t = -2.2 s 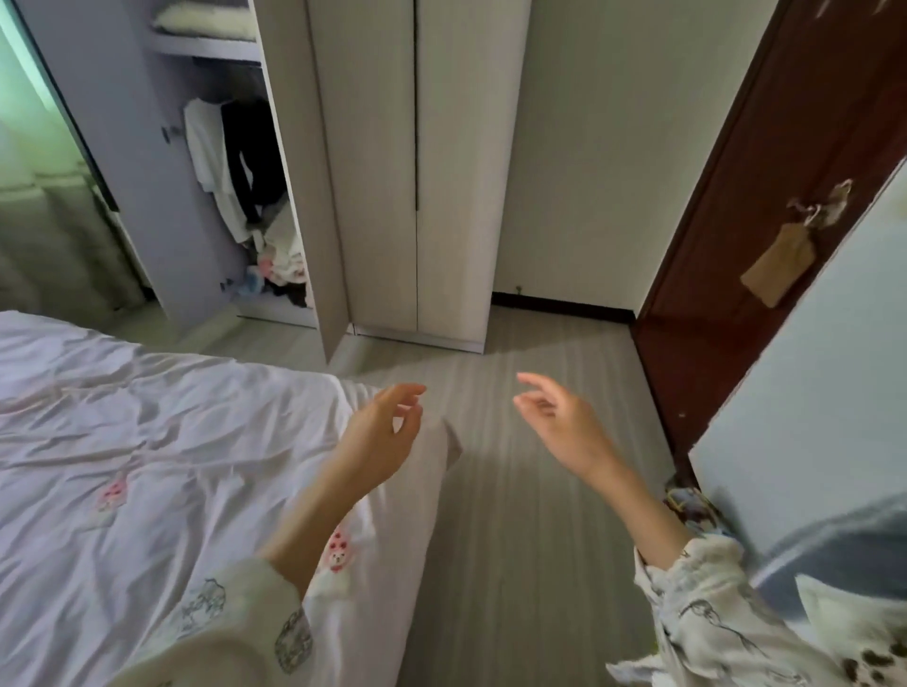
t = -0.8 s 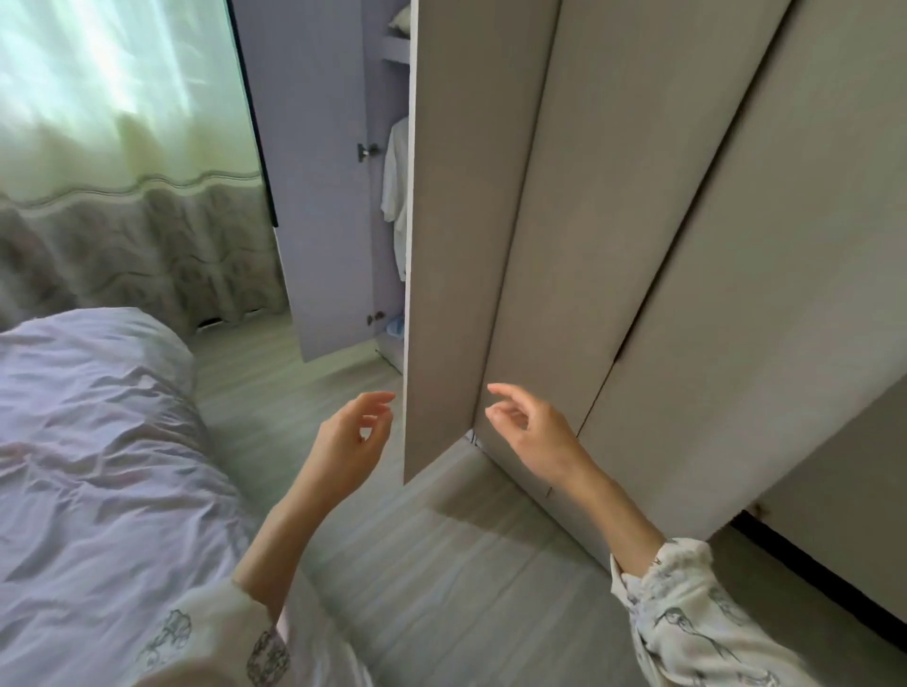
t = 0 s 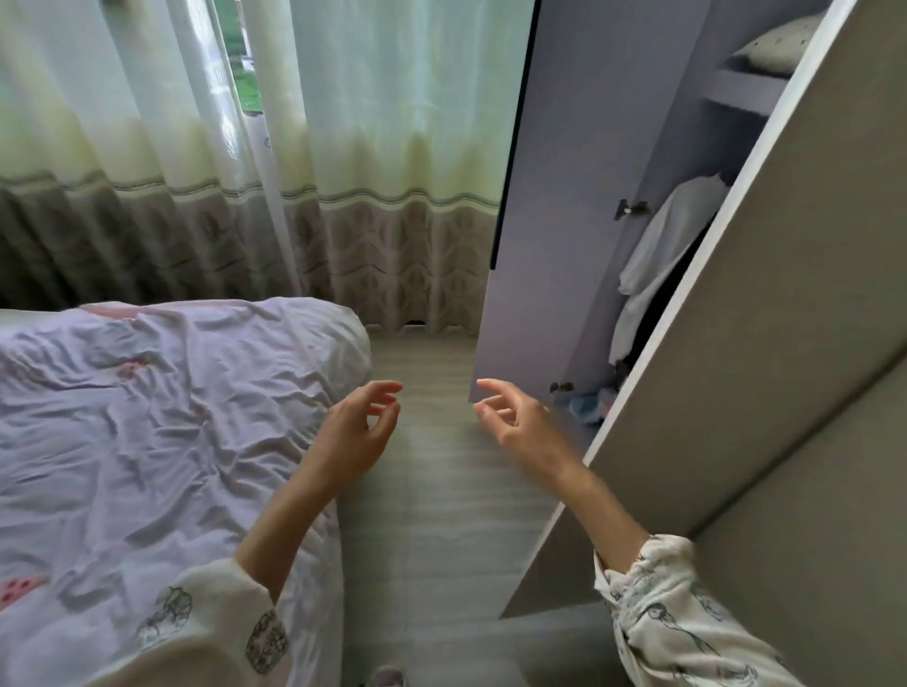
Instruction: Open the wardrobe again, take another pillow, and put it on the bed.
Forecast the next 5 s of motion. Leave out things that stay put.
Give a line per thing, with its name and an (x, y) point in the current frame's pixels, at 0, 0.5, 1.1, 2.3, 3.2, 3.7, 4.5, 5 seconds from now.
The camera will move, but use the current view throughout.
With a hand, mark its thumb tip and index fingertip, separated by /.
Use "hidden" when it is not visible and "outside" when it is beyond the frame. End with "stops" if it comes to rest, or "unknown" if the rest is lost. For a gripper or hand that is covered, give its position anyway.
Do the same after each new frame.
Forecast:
cream pillow with black polka dots: (782, 47) (782, 47) (782, 47) (888, 39) (765, 30) (778, 46) (812, 52) (773, 74)
left hand: (398, 404)/(401, 381) (427, 236)/(435, 229) (590, 135)/(601, 129) (835, 76)/(875, 37) (711, 122)/(736, 85) (762, 47)/(791, 26) (824, 8)/outside (776, 52)/(786, 24)
right hand: (477, 399)/(475, 375) (483, 227)/(486, 219) (644, 131)/(651, 122) (876, 78)/outside (737, 99)/(775, 73) (783, 61)/(824, 41) (813, 81)/(854, 38) (802, 55)/(870, 2)

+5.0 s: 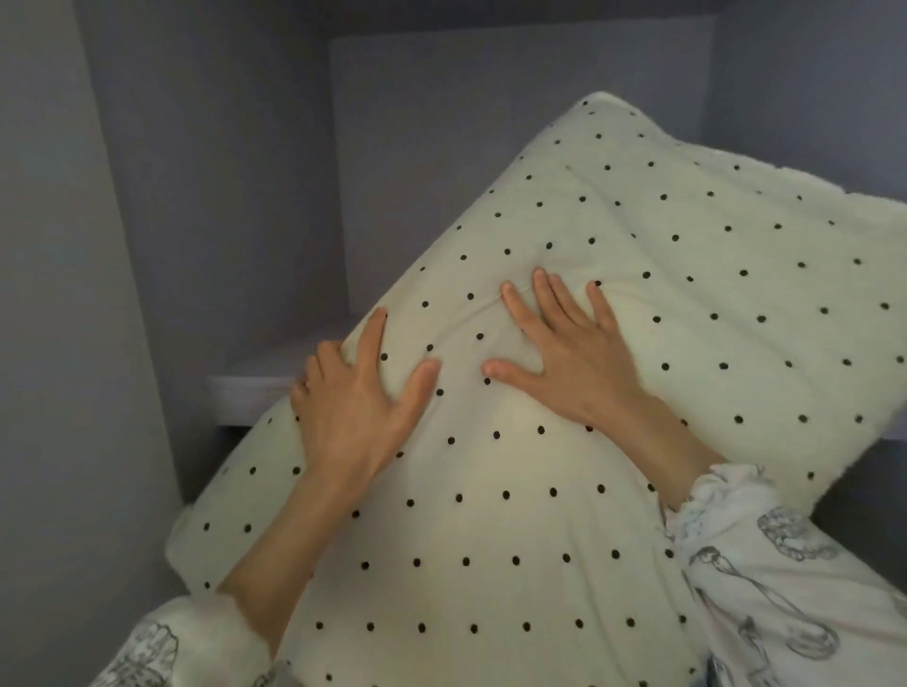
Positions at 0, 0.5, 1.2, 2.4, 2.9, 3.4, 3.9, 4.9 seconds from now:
cream pillow with black polka dots: (546, 425) (545, 447) (567, 454) outside hidden hidden hidden hidden
left hand: (430, 362)/(374, 309) (467, 362)/(437, 301) (474, 353)/(420, 281) outside/(365, 624) unknown
right hand: (488, 361)/(508, 276) (501, 338)/(481, 292) (718, 376)/(783, 325) outside unknown

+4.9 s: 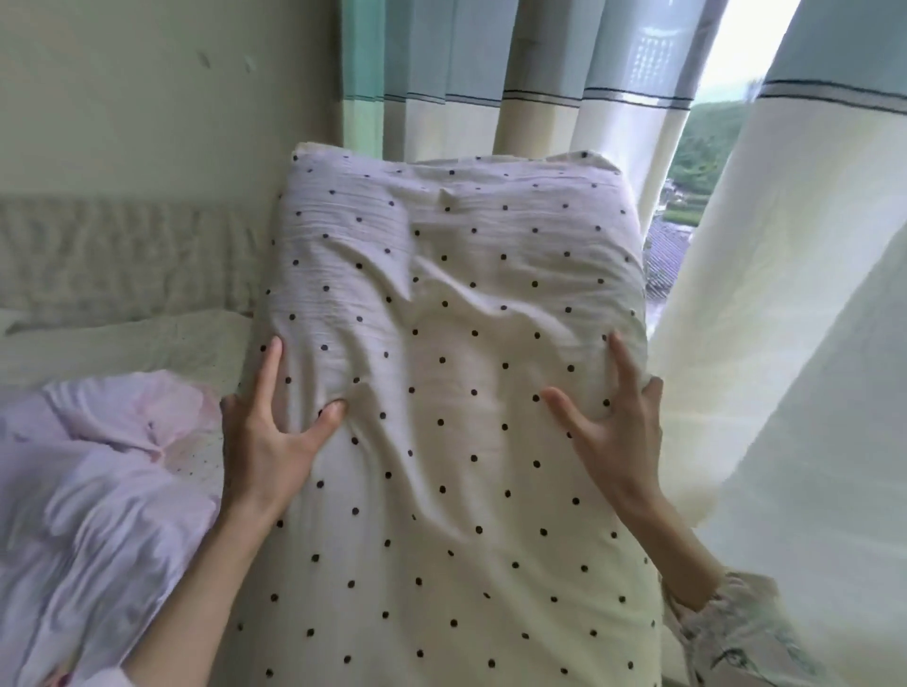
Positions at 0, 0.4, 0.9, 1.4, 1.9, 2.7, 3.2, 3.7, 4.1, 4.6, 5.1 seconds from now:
cream pillow with black polka dots: (451, 432) (387, 353) (338, 292) (270, 255) (254, 228) (190, 244) (150, 267) (112, 296) (105, 318) stops
left hand: (345, 403)/(271, 332) (298, 347)/(234, 297) (274, 291)/(221, 256) (218, 248)/(174, 222) (214, 221)/(181, 202) (156, 245)/(121, 243) (129, 275)/(97, 282) (88, 303)/(59, 314) (83, 322)/(53, 341) (89, 320)/(59, 334) (92, 328)/(65, 345)
right hand: (543, 390)/(612, 324) (445, 315)/(480, 272) (375, 261)/(395, 231) (298, 228)/(313, 210) (273, 210)/(285, 196) (189, 221)/(187, 209) (140, 251)/(131, 242) (95, 279)/(84, 274) (95, 301)/(85, 299) (98, 300)/(90, 297) (106, 305)/(99, 302)

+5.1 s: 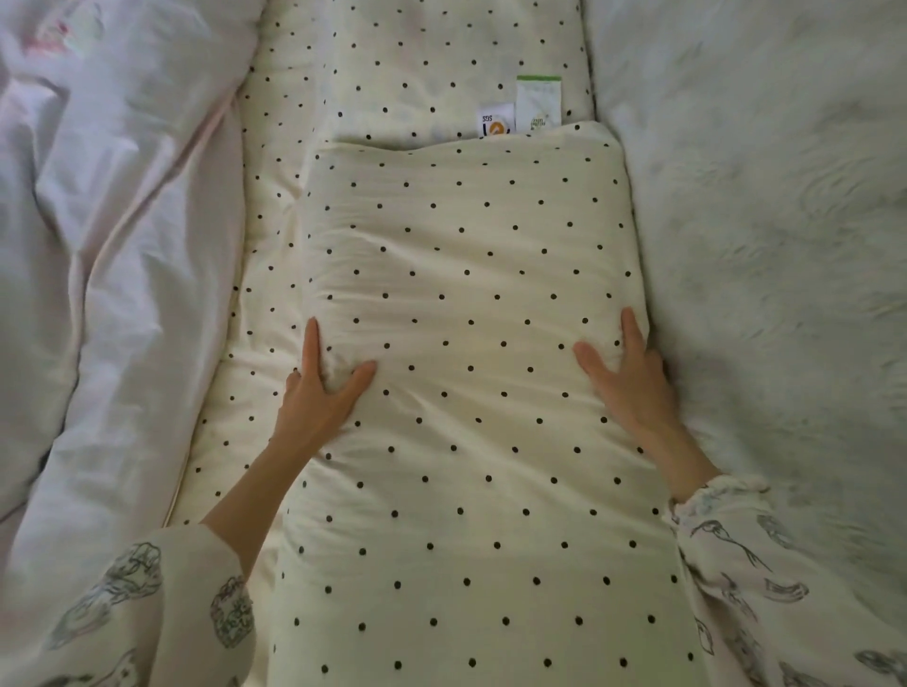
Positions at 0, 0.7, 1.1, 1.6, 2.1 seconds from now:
cream pillow with black polka dots: (475, 375) (472, 425) (468, 489) (471, 503) (482, 486)
left hand: (375, 360)/(308, 316) (358, 626)/(282, 554) outside/(258, 618) outside/(276, 653) outside
right hand: (580, 342)/(627, 308) (646, 622)/(691, 575) outside/(706, 640) outside/(709, 660) outside/(711, 662)

